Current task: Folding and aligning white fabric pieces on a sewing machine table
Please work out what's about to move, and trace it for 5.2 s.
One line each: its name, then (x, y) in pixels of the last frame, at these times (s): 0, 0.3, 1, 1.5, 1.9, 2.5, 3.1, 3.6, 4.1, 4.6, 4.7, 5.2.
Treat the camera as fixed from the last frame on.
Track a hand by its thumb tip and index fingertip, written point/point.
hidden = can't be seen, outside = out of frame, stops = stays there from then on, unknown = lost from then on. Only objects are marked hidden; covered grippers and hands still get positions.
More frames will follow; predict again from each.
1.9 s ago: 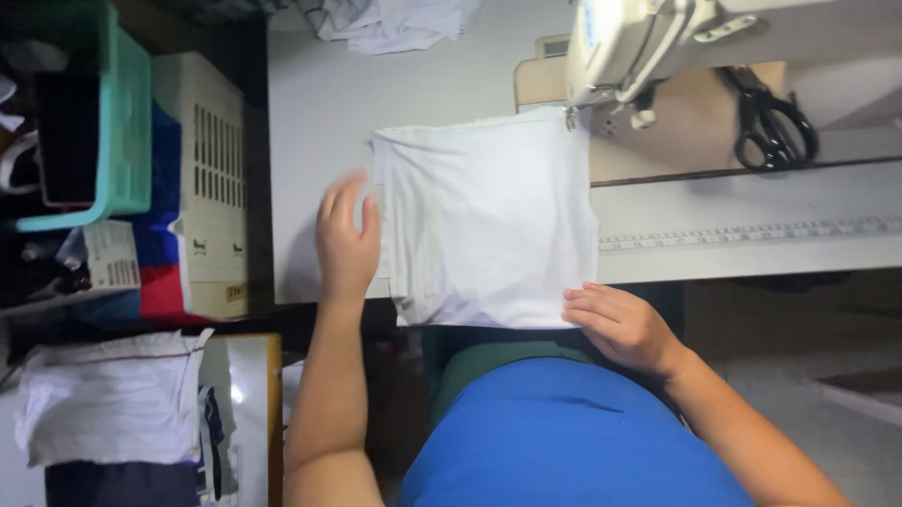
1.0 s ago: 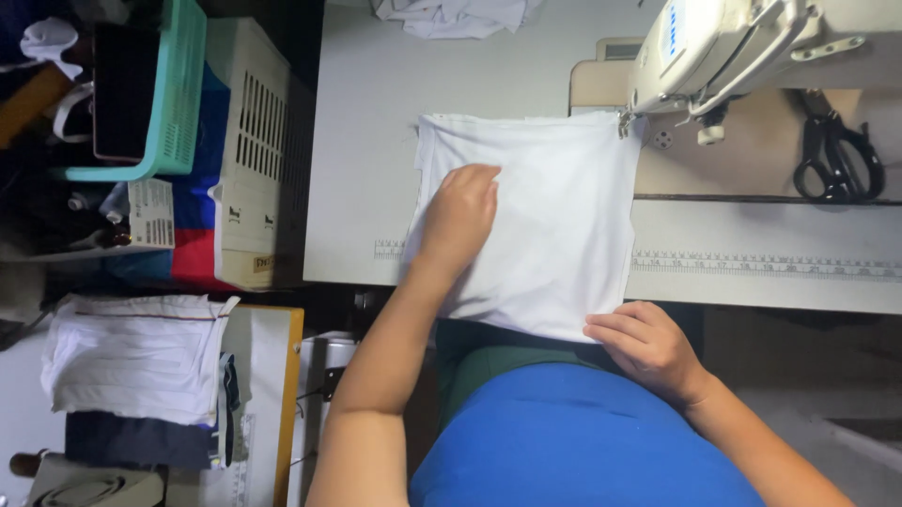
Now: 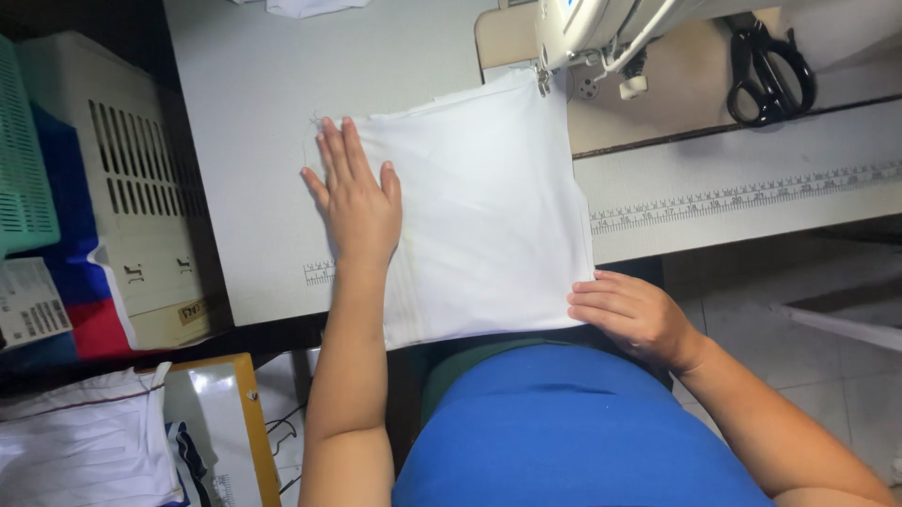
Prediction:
white square fabric piece: (468, 214) (469, 213) (469, 213) (469, 212) (470, 211) (473, 211) (474, 212) (474, 211) (467, 193) (458, 172) (456, 167) (447, 147)
left hand: (389, 168)/(348, 126) (386, 167)/(379, 140) (384, 176)/(361, 138) (379, 177)/(347, 134) (380, 178)/(346, 134) (383, 181)/(349, 139) (382, 181)/(348, 138) (383, 180)/(348, 138) (376, 162)/(342, 117) (367, 137)/(334, 92) (366, 133)/(333, 87) (359, 108)/(325, 63)
right hand: (590, 319)/(573, 315) (590, 319)/(571, 313) (590, 320)/(572, 314) (588, 318)/(571, 313) (590, 316)/(573, 312) (594, 316)/(578, 312) (595, 316)/(578, 312) (594, 316)/(577, 311) (597, 299)/(575, 294) (586, 272)/(567, 269) (584, 267)/(565, 264) (577, 240)/(558, 238)

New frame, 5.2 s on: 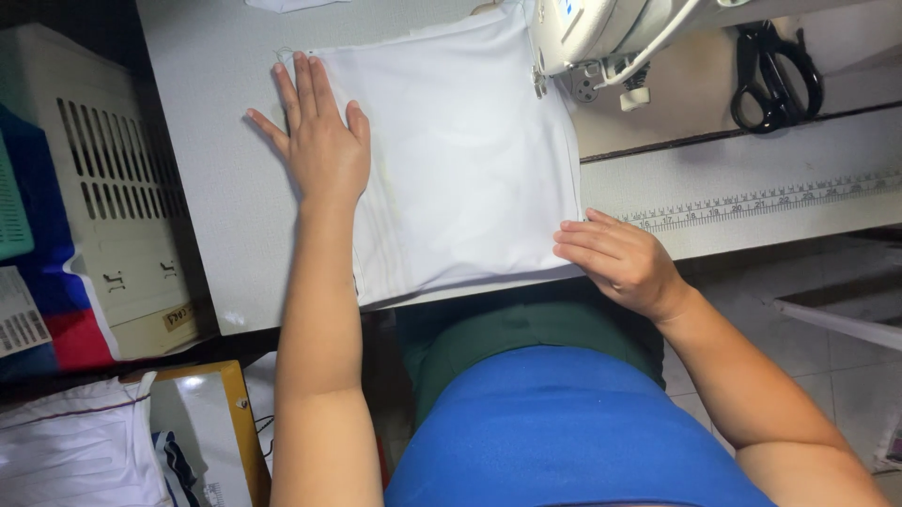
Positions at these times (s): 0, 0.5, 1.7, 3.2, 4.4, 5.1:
white square fabric piece: (443, 152) (436, 134) (425, 71) (411, 19) stops
left hand: (349, 108)/(312, 61) (403, 107)/(361, 46) (432, 99)/(396, 39) (409, 30)/outside stops
right hand: (577, 252)/(557, 249) (562, 230)/(549, 223) (547, 162)/(550, 156) (601, 209)/(597, 191) stops

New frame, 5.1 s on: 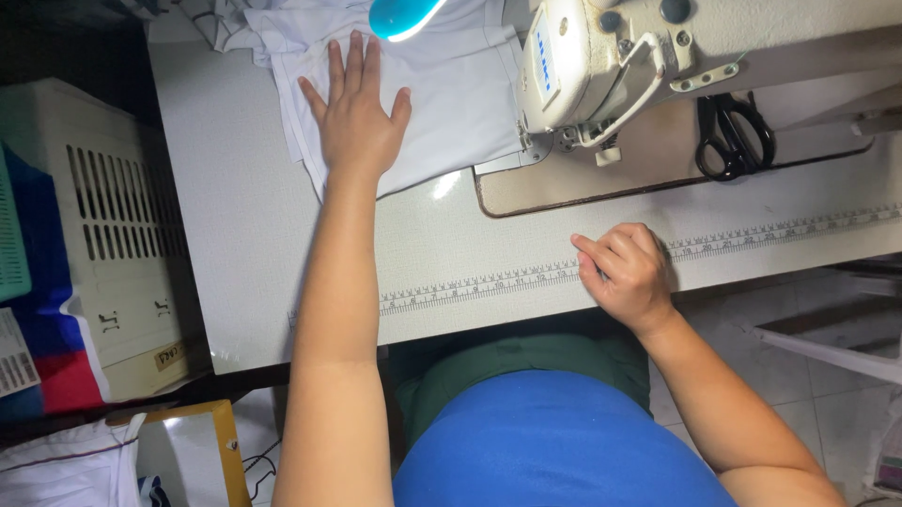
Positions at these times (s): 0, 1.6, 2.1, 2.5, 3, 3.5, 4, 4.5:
white square fabric piece: (400, 82) (386, 117) (391, 125) (380, 203) (393, 218) (384, 225) (379, 214) (377, 220)
left hand: (403, 90)/(372, 38) (472, 117)/(480, 73) (473, 127)/(474, 83) (470, 167)/(452, 136) (472, 167)/(459, 120) (315, 132)/(299, 96) (285, 104)/(266, 94) (399, 164)/(393, 121)

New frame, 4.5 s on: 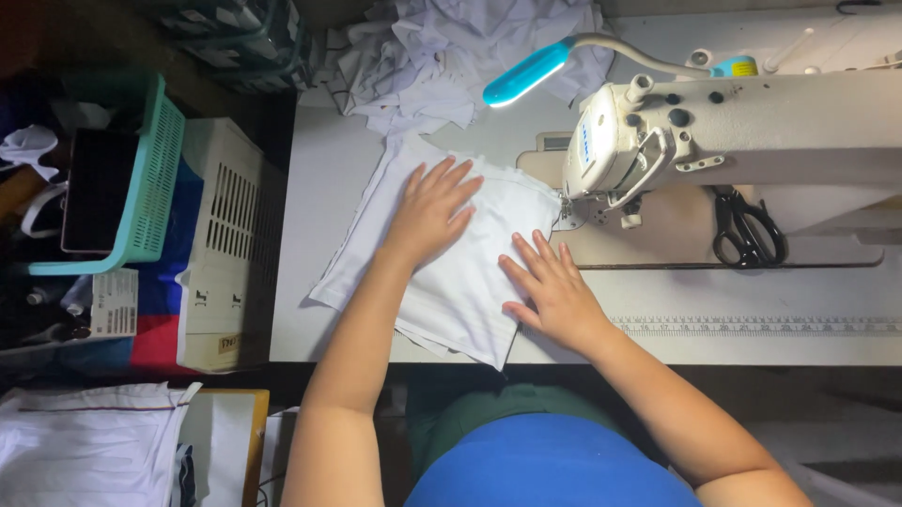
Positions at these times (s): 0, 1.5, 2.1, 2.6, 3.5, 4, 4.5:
white square fabric piece: (440, 248) (463, 283) (473, 298) (453, 289) (456, 286) (473, 280) (481, 285)
left hand: (466, 207)/(467, 176) (548, 251)/(550, 214) (542, 256)/(537, 216) (524, 239)/(522, 207) (539, 200)/(535, 199) (560, 200)/(556, 198) (566, 220)/(561, 199)
right hand: (505, 306)/(503, 260) (552, 285)/(563, 257) (570, 295)/(575, 266) unknown

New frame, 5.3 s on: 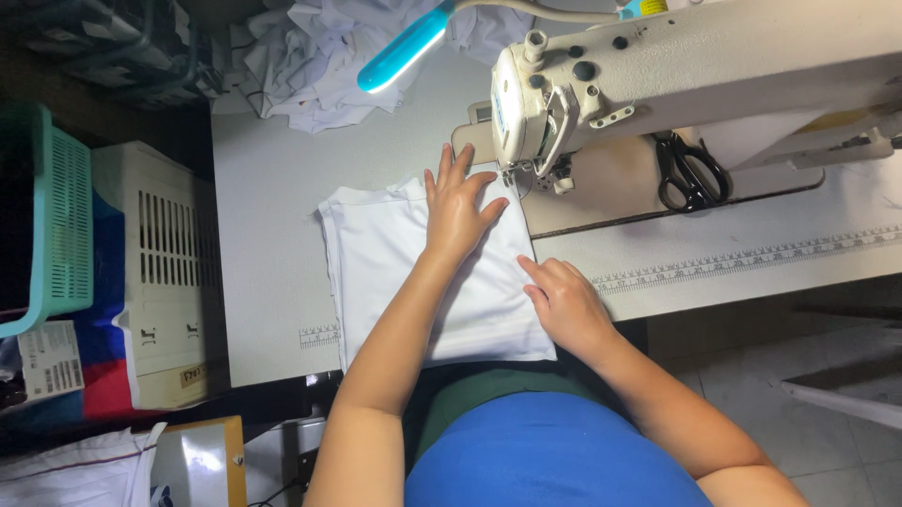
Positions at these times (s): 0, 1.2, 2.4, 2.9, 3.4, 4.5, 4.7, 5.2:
white square fabric piece: (433, 273) (435, 276) (433, 276) (430, 274) (432, 274) (431, 272) (432, 272) (426, 256)
left hand: (504, 202)/(493, 179) (374, 259)/(350, 223) (339, 219)/(318, 211) (333, 219)/(319, 214) (330, 228)/(319, 222) (330, 227)/(319, 222) (329, 226)/(319, 221) (325, 206)/(316, 199)
right hand: (525, 287)/(520, 263) (543, 348)/(537, 348) (539, 348)/(521, 343) (543, 344)/(523, 339) (550, 342)/(530, 337) (546, 343)/(527, 337) (545, 341)/(528, 336) (538, 320)/(520, 316)

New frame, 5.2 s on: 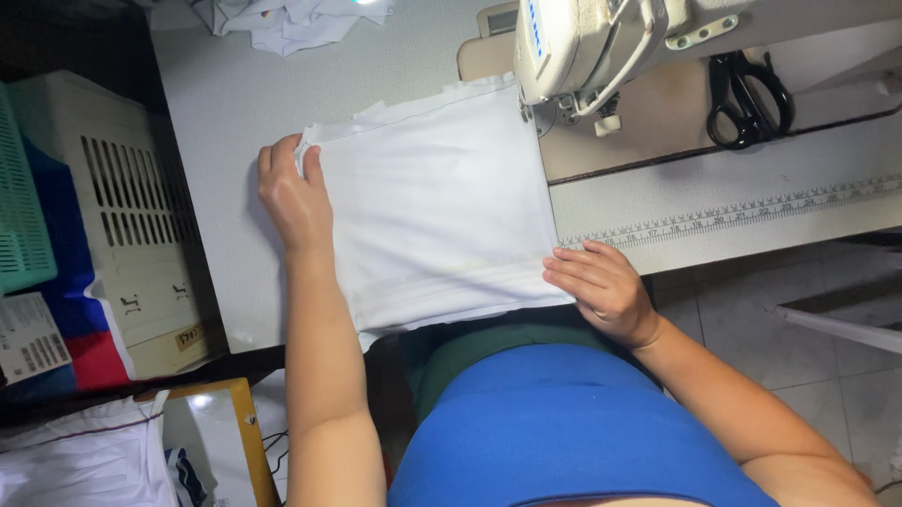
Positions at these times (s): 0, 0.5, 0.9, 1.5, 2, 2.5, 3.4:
white square fabric piece: (434, 208) (429, 191) (420, 172) (413, 143) (400, 114) (384, 105) (378, 93)
left hand: (309, 148)/(298, 140) (301, 127)/(292, 120) (297, 112)/(286, 102) (282, 85)/(269, 70) (287, 56)/(253, 27) (417, 131)/(390, 80) (401, 106)/(373, 56)
right hand: (566, 281)/(545, 277) (566, 253)/(543, 250) (561, 230)/(541, 227) (554, 206)/(526, 196) (537, 168)/(516, 169) (536, 151)/(520, 148) (541, 172)/(523, 159)

